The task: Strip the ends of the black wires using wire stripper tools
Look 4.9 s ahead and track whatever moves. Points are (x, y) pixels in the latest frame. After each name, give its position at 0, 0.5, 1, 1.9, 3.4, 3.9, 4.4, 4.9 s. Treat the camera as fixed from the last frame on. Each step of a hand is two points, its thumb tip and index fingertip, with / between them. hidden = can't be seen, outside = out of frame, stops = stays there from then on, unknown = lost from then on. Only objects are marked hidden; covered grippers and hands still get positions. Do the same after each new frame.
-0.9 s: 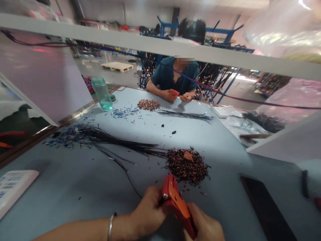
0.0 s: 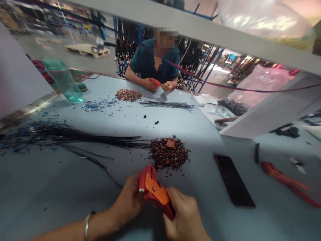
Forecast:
orange and red wire stripper: (157, 194) (182, 184) (176, 185) (163, 198) (165, 197) (165, 197) (163, 198) (173, 188)
single black wire: (116, 183) (115, 180) (113, 180) (112, 181) (116, 183) (115, 180) (111, 178) (104, 180)
left hand: (162, 189)/(162, 192) (154, 177)/(156, 184) (155, 178)/(158, 182) (157, 185)/(162, 187) (158, 197)/(163, 199) (155, 182)/(159, 187) (149, 172)/(153, 176) (146, 168)/(149, 173)
right hand: (170, 206)/(166, 201) (185, 208)/(170, 189) (179, 209)/(167, 188) (170, 208)/(166, 189) (195, 180)/(192, 185) (185, 183)/(179, 171) (171, 219)/(166, 187) (185, 209)/(179, 189)

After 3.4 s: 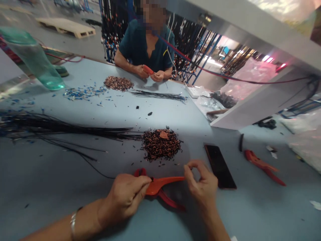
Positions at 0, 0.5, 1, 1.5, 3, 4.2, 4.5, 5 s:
orange and red wire stripper: (157, 187) (157, 187) (155, 187) (166, 178) (155, 184) stops
single black wire: (106, 177) (105, 174) (101, 172) (93, 174) (107, 174) stops
left hand: (150, 187)/(156, 189) (148, 173)/(152, 177) (142, 164)/(146, 168) (139, 160)/(141, 165) (155, 180)/(155, 177) (155, 184)/(159, 187) (156, 183)/(156, 188) (157, 188)/(157, 184)
right hand: (186, 169)/(183, 173) (177, 173)/(171, 162) (163, 205)/(159, 177) (176, 196)/(171, 178) (166, 199)/(161, 171) (166, 192)/(158, 176) (166, 192)/(158, 178) (167, 190)/(160, 182)

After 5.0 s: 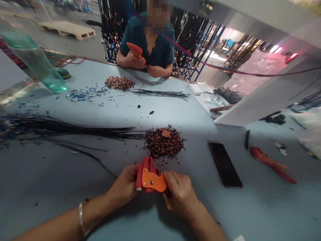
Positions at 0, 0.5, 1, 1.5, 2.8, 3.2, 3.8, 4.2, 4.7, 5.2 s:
orange and red wire stripper: (159, 182) (157, 185) (159, 186) (150, 191) (151, 197) stops
orange and red wire stripper: (270, 163) (270, 163) (270, 163) (270, 163) hidden hidden (168, 169) (168, 179) (156, 180) (155, 182)
single black wire: (110, 173) (110, 173) (110, 171) (100, 157) (91, 175) (90, 176) (88, 176) (104, 172) (104, 169) (105, 168)
left hand: (159, 187)/(159, 183) (160, 185)/(157, 182) (155, 182)/(153, 181) (143, 157)/(140, 156) (148, 159)/(150, 163) (148, 160)/(149, 165) (143, 160)/(142, 164) (153, 171)/(150, 175) (152, 176)/(151, 175) (153, 181)/(152, 177)
right hand: (169, 189)/(162, 181) (167, 182)/(162, 176) (169, 184)/(163, 174) (145, 210)/(153, 183) unknown

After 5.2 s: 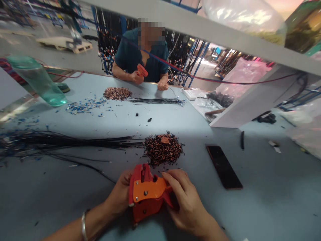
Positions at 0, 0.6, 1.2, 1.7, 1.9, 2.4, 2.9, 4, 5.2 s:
orange and red wire stripper: (157, 189) (158, 187) (159, 180) (171, 168) (171, 169) (175, 174) (182, 175) (183, 173) (218, 155)
single black wire: (108, 178) (110, 178) (108, 177) (100, 181) stops
left hand: (156, 189)/(155, 184) (156, 186)/(156, 186) (155, 177)/(155, 175) (147, 166)/(150, 168) (147, 166)/(150, 168) (148, 167)/(150, 169) (148, 167)/(150, 169) (148, 168)/(151, 170) (149, 166)/(151, 167)
right hand: (171, 197)/(166, 176) (170, 190)/(164, 178) (170, 186)/(165, 173) (182, 175)/(178, 160) (182, 175)/(178, 160) (181, 184)/(178, 171) (192, 202)/(171, 182) (191, 196)/(175, 181) (212, 164)/(222, 155)

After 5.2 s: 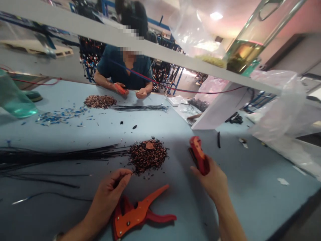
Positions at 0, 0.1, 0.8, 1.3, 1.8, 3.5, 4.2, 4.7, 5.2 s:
orange and red wire stripper: (141, 212) (141, 212) (141, 212) (141, 212) (142, 217) (160, 192) (154, 198) (153, 196) (150, 200)
orange and red wire stripper: (200, 157) (190, 154) (176, 134) (174, 138) stops
single black wire: (75, 199) (76, 198) (75, 199) (75, 198) (71, 202) (72, 200) (78, 198) (83, 196) (82, 199)
left hand: (134, 176)/(136, 177) (134, 175)/(136, 177) (134, 176)/(137, 178) (133, 175)/(136, 176) (129, 173)/(132, 174) (131, 177)/(133, 180) (132, 181)/(136, 184) (133, 180)/(135, 186) (135, 182)/(139, 185)
right hand: (195, 166)/(204, 156) (190, 165)/(196, 153) (177, 139)/(180, 136) (175, 149)/(176, 141) (151, 230)/(141, 198) (161, 216)/(154, 204) (157, 229)/(150, 216) (158, 226)/(147, 211) (157, 228)/(145, 215)

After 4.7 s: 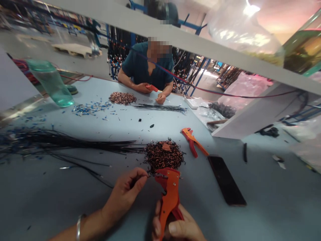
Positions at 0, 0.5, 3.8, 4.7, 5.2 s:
single black wire: (104, 183) (103, 185) (113, 182) (115, 177) (120, 189)
black and yellow wire stripper: hidden hidden (26, 216) (26, 216) (38, 210)
left hand: (148, 177)/(150, 183) (151, 179)/(154, 183) (150, 181)/(152, 186) (143, 197)/(151, 176) (52, 216)/(61, 184)

